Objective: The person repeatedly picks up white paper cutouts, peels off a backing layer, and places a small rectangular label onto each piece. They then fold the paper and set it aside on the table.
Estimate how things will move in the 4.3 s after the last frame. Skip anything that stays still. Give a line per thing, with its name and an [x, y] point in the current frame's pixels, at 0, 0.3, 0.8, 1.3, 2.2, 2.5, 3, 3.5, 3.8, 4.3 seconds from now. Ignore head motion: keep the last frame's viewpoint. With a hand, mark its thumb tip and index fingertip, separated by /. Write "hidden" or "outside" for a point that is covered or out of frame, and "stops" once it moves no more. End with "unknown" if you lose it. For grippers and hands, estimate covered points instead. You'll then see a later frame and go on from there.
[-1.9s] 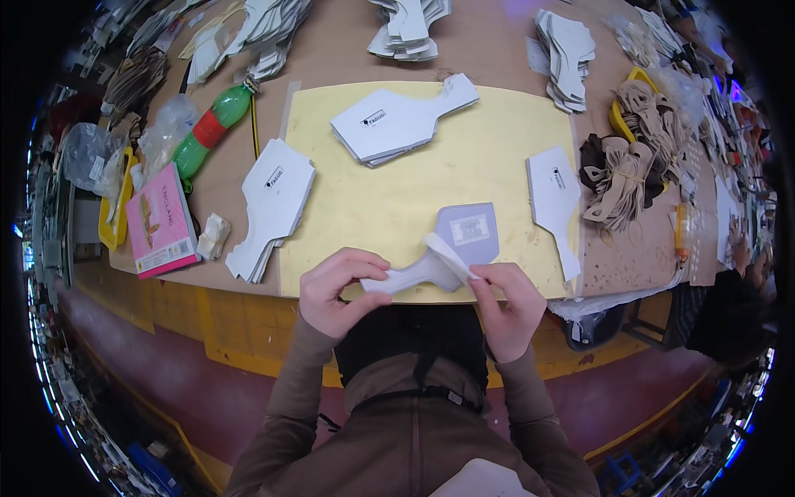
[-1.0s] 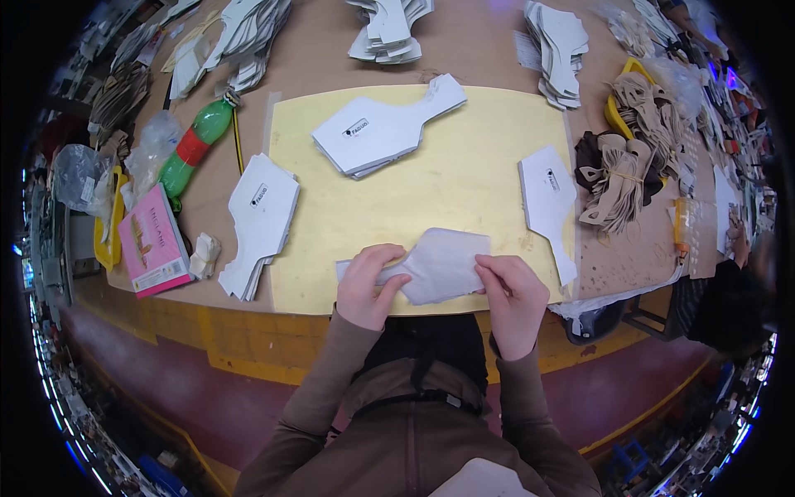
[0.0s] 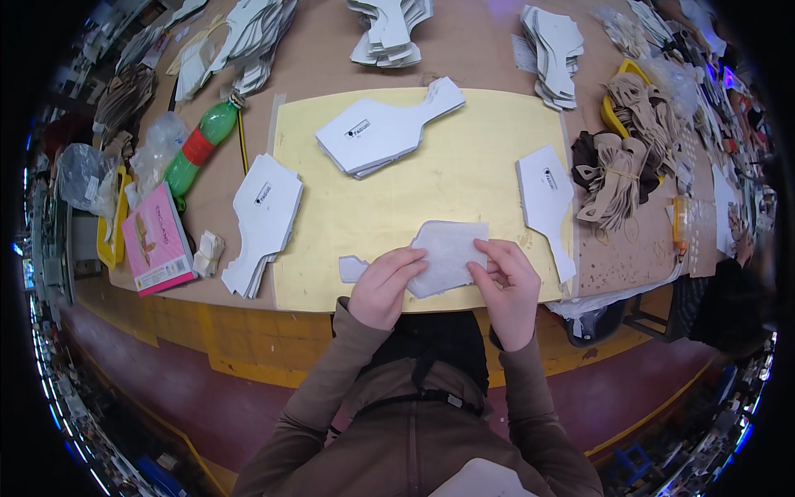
white paper cutout with logo: [430, 261] [431, 259] [431, 259] [431, 257] [431, 257] [431, 257] [430, 259] [453, 237] stops
left hand: [407, 277]/[420, 260] [402, 278]/[424, 253] [438, 288]/[431, 249] [431, 294]/[424, 276] [426, 297]/[430, 277] [431, 302]/[434, 287] [425, 319]/[426, 276] [444, 314]/[441, 263] [450, 313]/[449, 261] [442, 314]/[450, 270]
right hand: [472, 269]/[475, 241] [472, 265]/[476, 240] [471, 266]/[477, 241] [471, 264]/[474, 236] [472, 269]/[473, 238] [471, 269]/[471, 239] [456, 287]/[457, 245] [455, 264]/[450, 228] [462, 258]/[452, 227] [470, 216]/[475, 180]

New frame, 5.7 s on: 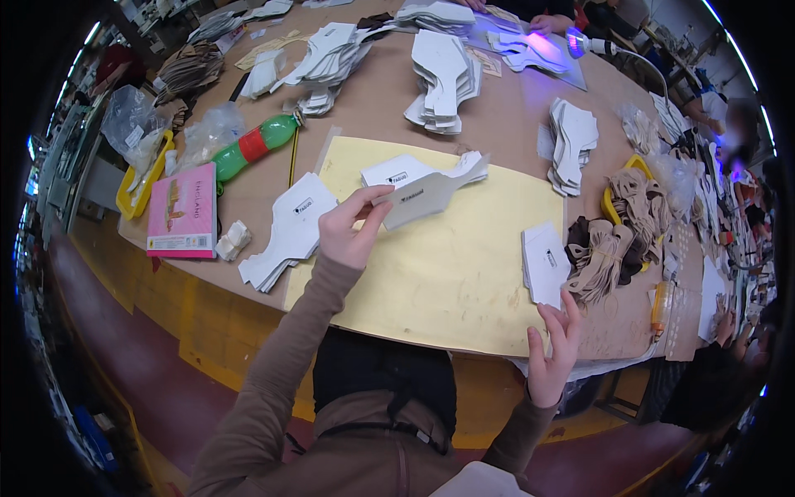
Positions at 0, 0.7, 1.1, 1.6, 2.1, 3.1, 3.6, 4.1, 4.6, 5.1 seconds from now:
white paper cutout with logo: [547, 268] [455, 303] [464, 302] [458, 305] [448, 301] [442, 282] stops
left hand: [384, 213]/[383, 188] [404, 313]/[416, 299] [421, 336]/[438, 326] [415, 339]/[431, 328] [415, 336]/[423, 327] [391, 327]/[396, 320] [392, 325]/[390, 316] [381, 324]/[383, 318] [381, 323]/[382, 318] [389, 320]/[385, 314]
right hand: [536, 331]/[543, 308] [425, 343]/[430, 330] [439, 339]/[439, 330] [439, 341]/[439, 340] [424, 340]/[428, 338] [407, 327]/[409, 325] [402, 329]/[405, 323] stops

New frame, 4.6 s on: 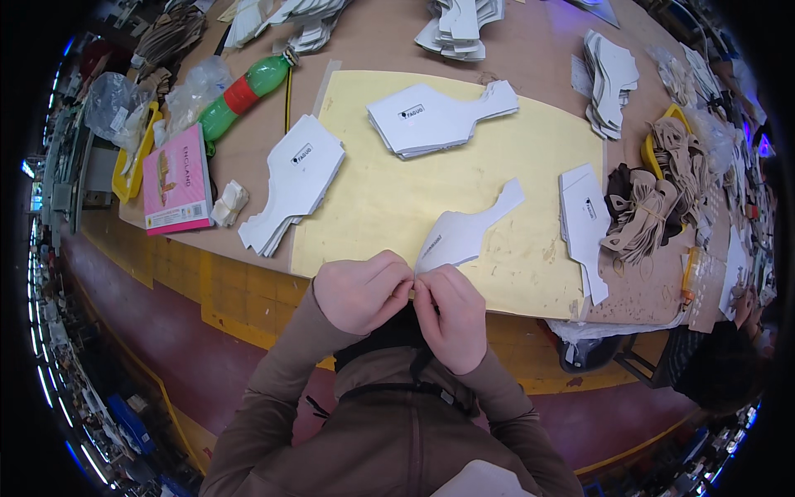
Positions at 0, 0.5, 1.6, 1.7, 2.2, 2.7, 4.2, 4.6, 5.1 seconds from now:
white paper cutout with logo: [462, 232] [462, 231] [460, 233] [459, 231] [450, 232] [441, 231] stops
left hand: [399, 284]/[401, 279] [408, 280]/[403, 275] [393, 290]/[401, 283] [393, 290]/[398, 284] [390, 253]/[391, 248] [365, 395]/[380, 387] [365, 381]/[364, 380] [357, 380]/[359, 378] [347, 385]/[348, 384]
right hand: [420, 284]/[420, 284] [420, 284]/[422, 282] [417, 292]/[417, 288] [417, 294]/[418, 288] [443, 289]/[444, 287] [456, 410]/[451, 390] [475, 418]/[481, 405] [457, 436]/[462, 424] [456, 433]/[460, 427]

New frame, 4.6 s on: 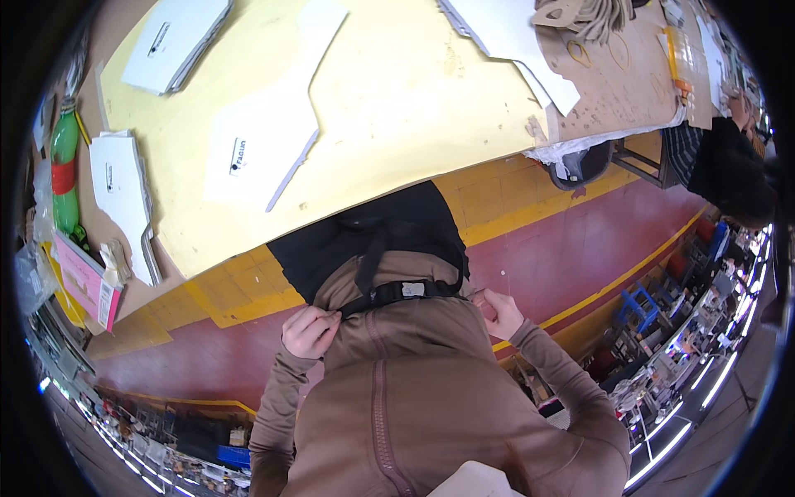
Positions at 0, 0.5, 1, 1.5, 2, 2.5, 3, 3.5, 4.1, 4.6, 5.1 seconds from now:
left hand: [336, 318]/[335, 318] [332, 327]/[331, 328] [343, 317]/[340, 305] [376, 299]/[381, 279] [379, 304]/[382, 289] [377, 308]/[371, 288] [384, 307]/[381, 289] [376, 303]/[371, 286] [343, 302]/[342, 290] [350, 312]/[348, 301] [398, 307]/[395, 281]
right hand: [475, 317]/[474, 301] [473, 313]/[474, 304] [466, 290]/[470, 284] [455, 301]/[456, 293] [411, 307]/[407, 283] [395, 310]/[399, 290] [399, 317]/[404, 297] [410, 301]/[422, 288] [553, 214]/[528, 235] [469, 216]/[442, 263] [384, 239]/[373, 266]

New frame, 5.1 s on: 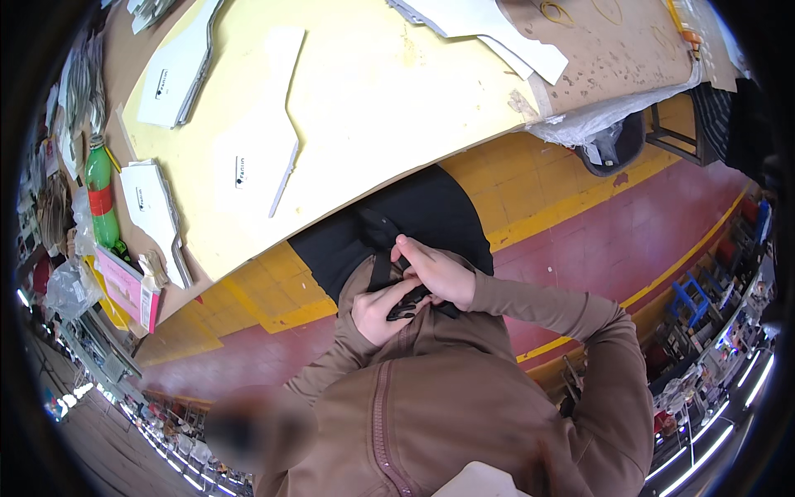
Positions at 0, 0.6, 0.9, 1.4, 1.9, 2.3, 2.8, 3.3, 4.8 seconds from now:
left hand: [420, 305]/[415, 279] [402, 292]/[400, 294] [388, 289]/[388, 296] [382, 285]/[382, 295] [389, 322]/[393, 303] [384, 288]/[380, 273] [384, 277]/[381, 268] [416, 288]/[402, 262] [292, 193]/[262, 165]
right hand: [401, 238]/[394, 266] [473, 261]/[466, 271] [586, 263]/[583, 262] [576, 244]/[563, 261] [448, 295]/[449, 309] [427, 286]/[435, 302] [425, 284]/[433, 299] [419, 285]/[430, 299] [428, 108]/[412, 93]

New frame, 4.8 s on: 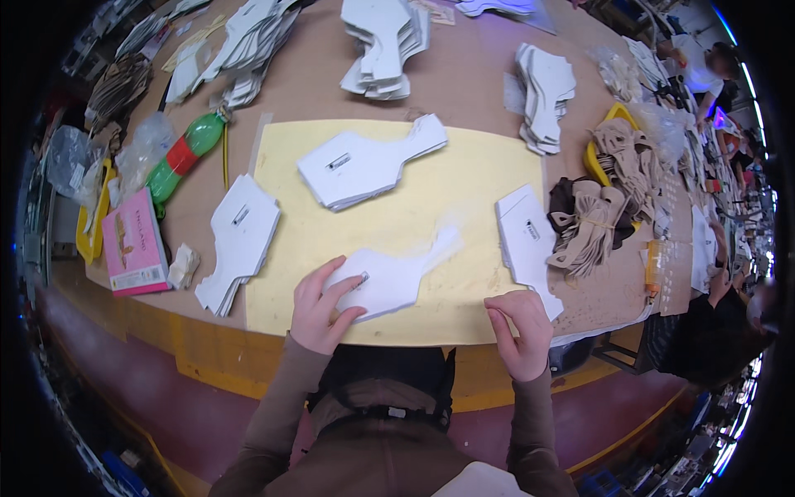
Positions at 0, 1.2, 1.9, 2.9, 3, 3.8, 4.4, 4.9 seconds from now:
white paper cutout with logo: [390, 277] [392, 301] [420, 313] [410, 323] [409, 318] [406, 321] [396, 307] [405, 283]
left hand: [360, 310]/[356, 279] [351, 288]/[357, 269] [375, 342]/[388, 335] [371, 357]/[376, 338] [373, 358]/[378, 341] [371, 337]/[369, 329] [357, 282]/[357, 278] [382, 302]/[382, 298]
right hand: [487, 313]/[487, 304] [433, 300]/[432, 281] [399, 345]/[397, 342] [389, 353]/[392, 348] [388, 352]/[390, 347] [396, 356]/[402, 362] [436, 370]/[433, 378] [417, 339]/[407, 347]

